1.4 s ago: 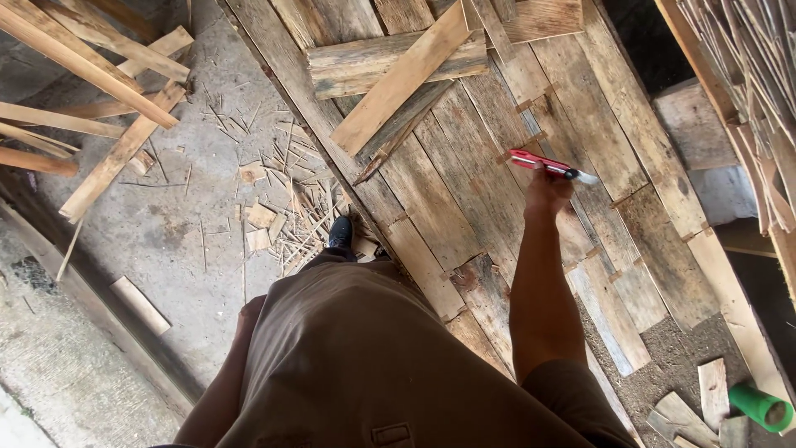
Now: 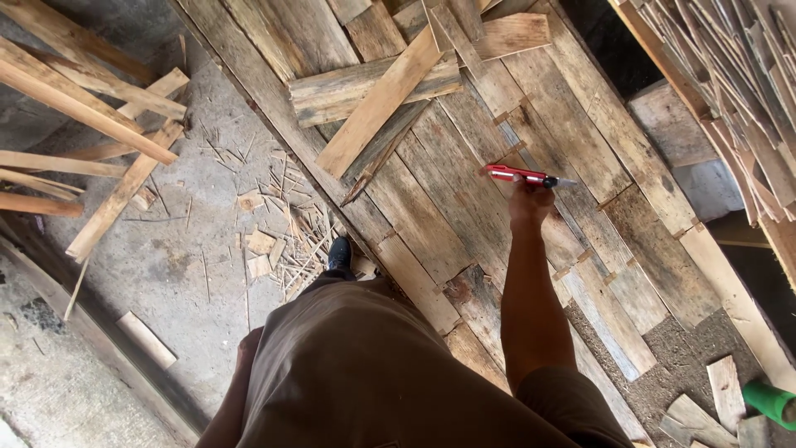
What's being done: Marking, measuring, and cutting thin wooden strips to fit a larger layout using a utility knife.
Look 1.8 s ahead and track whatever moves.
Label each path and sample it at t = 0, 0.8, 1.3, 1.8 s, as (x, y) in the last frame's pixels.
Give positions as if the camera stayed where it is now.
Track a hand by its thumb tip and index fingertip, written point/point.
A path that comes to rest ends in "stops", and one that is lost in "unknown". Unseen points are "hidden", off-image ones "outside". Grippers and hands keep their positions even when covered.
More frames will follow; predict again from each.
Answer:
red utility knife: (527, 175) (558, 152) (559, 156) (547, 162)
right hand: (516, 172)/(522, 178) (544, 150)/(552, 157) (548, 150)/(555, 157) (534, 159)/(542, 163)

